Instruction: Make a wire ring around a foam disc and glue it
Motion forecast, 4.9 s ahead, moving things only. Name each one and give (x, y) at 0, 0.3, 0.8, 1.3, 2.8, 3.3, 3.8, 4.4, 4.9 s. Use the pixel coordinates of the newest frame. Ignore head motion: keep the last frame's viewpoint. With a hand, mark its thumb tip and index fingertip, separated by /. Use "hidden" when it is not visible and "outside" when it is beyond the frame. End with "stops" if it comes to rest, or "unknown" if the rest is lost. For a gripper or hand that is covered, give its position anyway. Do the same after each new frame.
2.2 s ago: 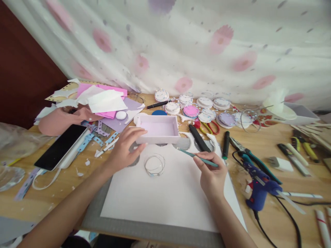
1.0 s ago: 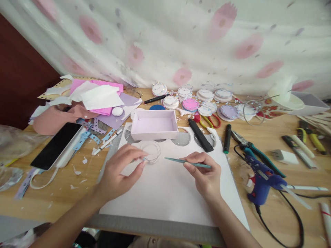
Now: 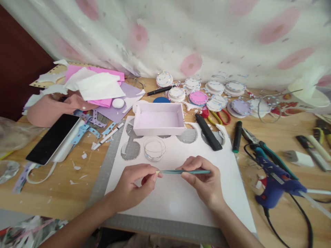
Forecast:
teal tweezers: (185, 172) (186, 171) (167, 206) (154, 206) (155, 188) (155, 188) (155, 188) (156, 191) (171, 208)
blue hot glue gun: (277, 181) (277, 181) (277, 181) (277, 181) (198, 166) (198, 166) (197, 167) (280, 181) (278, 181)
small pale bead: (158, 172) (158, 171) (152, 173) (146, 170) (160, 164) (160, 165) (160, 164) (158, 161) (164, 167)
left hand: (154, 174)/(159, 182) (156, 173)/(160, 183) (165, 186)/(158, 213) (154, 184)/(145, 206) (160, 178)/(144, 181) (160, 178)/(144, 181) (160, 178)/(144, 182) (162, 173)/(152, 189) (174, 179)/(168, 203)
right hand: (182, 172)/(186, 172) (182, 171)/(188, 172) (172, 212)/(164, 215) (264, 192)/(288, 199) (194, 174)/(197, 166) (194, 173)/(196, 168) (194, 173)/(197, 168) (260, 179)/(271, 182) (225, 210)/(233, 213)

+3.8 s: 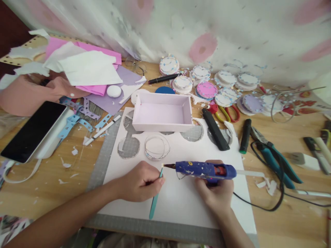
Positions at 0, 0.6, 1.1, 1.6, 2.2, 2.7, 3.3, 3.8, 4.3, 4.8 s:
teal tweezers: (156, 193) (159, 197) (177, 221) (178, 189) (186, 166) (185, 170) (184, 180) (180, 182) (179, 180) (205, 155)
blue hot glue gun: (205, 170) (290, 186) (287, 186) stops
white foam disc with wire ring: (157, 147) (157, 147) (157, 147) (157, 147) (157, 156) stops
small pale bead: (162, 165) (160, 163) (170, 172) (158, 170) (161, 167) (160, 167) (161, 168) hidden hidden hidden
left hand: (162, 181)/(144, 186) (166, 178)/(154, 194) (181, 187)/(173, 214) (165, 171)/(160, 201) (143, 174)/(154, 165) (142, 172)/(153, 164) stops
right hand: (199, 175)/(203, 170) (268, 183)/(276, 185) (232, 218)/(242, 222) (176, 186)/(175, 201) (186, 164)/(192, 166) (182, 168)/(189, 171) (180, 178)/(187, 188) (176, 179)/(182, 192) (176, 178)/(182, 190) (208, 149)/(215, 152)

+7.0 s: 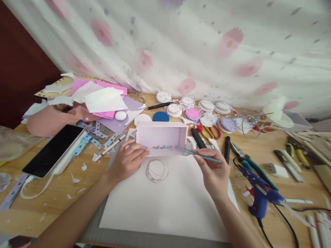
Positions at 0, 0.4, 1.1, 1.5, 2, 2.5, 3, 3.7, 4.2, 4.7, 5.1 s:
teal tweezers: (201, 156) (177, 154) (195, 157) (201, 169) (198, 174) (200, 175) (196, 176) (193, 178) (190, 180) (196, 182) (176, 208)
pale pink box: (161, 138) (162, 139) (161, 136) (161, 132) stops
tiny purple bead: hidden hidden hidden (179, 157) (177, 165) (177, 165) (172, 172) (169, 177) (169, 182) (170, 177) (161, 178)
left hand: (142, 154)/(151, 154) (143, 155)/(151, 155) (141, 151)/(150, 150) (146, 148)/(153, 139) (153, 171)/(158, 150) (169, 217)/(167, 225) (160, 183)/(161, 185) (166, 179)/(173, 188) (167, 184)/(173, 192) (168, 185)/(174, 190) (173, 191)/(164, 215)
right hand: (196, 156)/(199, 155) (175, 150)/(170, 154) (185, 153)/(186, 156) (197, 168)/(199, 172) (195, 173)/(197, 177) (196, 174)/(198, 177) (193, 176)/(197, 178) (190, 178)/(194, 179) (187, 180)/(190, 180) (192, 182)/(195, 184) (181, 212)/(175, 217)

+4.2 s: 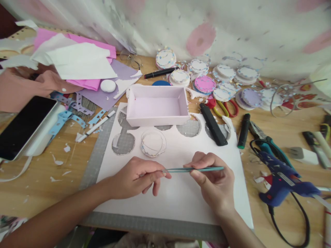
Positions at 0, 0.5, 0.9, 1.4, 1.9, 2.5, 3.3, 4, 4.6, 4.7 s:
teal tweezers: (195, 169) (204, 173) (173, 205) (156, 245) (152, 208) (155, 195) (147, 190) stops
blue hot glue gun: (284, 182) (284, 182) (284, 182) (284, 182) (284, 182) outside (210, 165) (207, 165) stops
tiny purple bead: (165, 170) (168, 164) (154, 166) (153, 197) (155, 173) (160, 164) stops
left hand: (163, 172)/(170, 180) (165, 175)/(173, 178) (170, 185)/(157, 211) (160, 222)/(160, 242) (161, 194)/(150, 213) (163, 181)/(142, 196) (154, 176)/(135, 187) (154, 178)/(133, 183) stops
right hand: (190, 169)/(195, 169) (197, 172)/(202, 176) (180, 210)/(171, 219) (166, 170)/(153, 155) (262, 201)/(301, 211) (291, 186)/(310, 199) (197, 168)/(203, 169) (196, 168)/(201, 169) stops

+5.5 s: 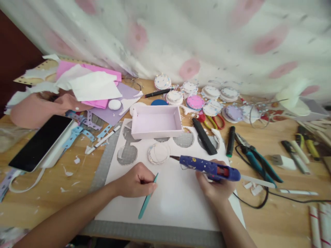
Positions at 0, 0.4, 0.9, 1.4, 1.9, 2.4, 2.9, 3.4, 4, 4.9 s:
teal tweezers: (148, 197) (147, 202) (143, 207) (146, 203) (148, 199) (151, 200) (152, 198) (174, 214) (177, 184) (172, 196)
blue hot glue gun: (209, 169) (271, 180) (263, 186) (266, 188) stops
tiny purple bead: (158, 173) (161, 180) hidden hidden hidden hidden hidden (158, 182) hidden hidden
left hand: (155, 185)/(138, 187) (154, 191)/(139, 189) (149, 194)/(135, 200) (155, 190)/(140, 199) (156, 186)/(140, 198) (157, 187)/(142, 198) (156, 179)/(149, 196) (147, 177)/(151, 180) (149, 171)/(153, 163) (150, 172)/(152, 165)
right hand: (197, 167)/(205, 169) (253, 179)/(265, 180) (251, 191)/(261, 192) (209, 206)/(207, 207) (188, 192)/(186, 194) (185, 193)/(185, 195) (157, 202)/(155, 207) (168, 202)/(174, 219) (169, 180)/(178, 183) (166, 187)/(169, 196)

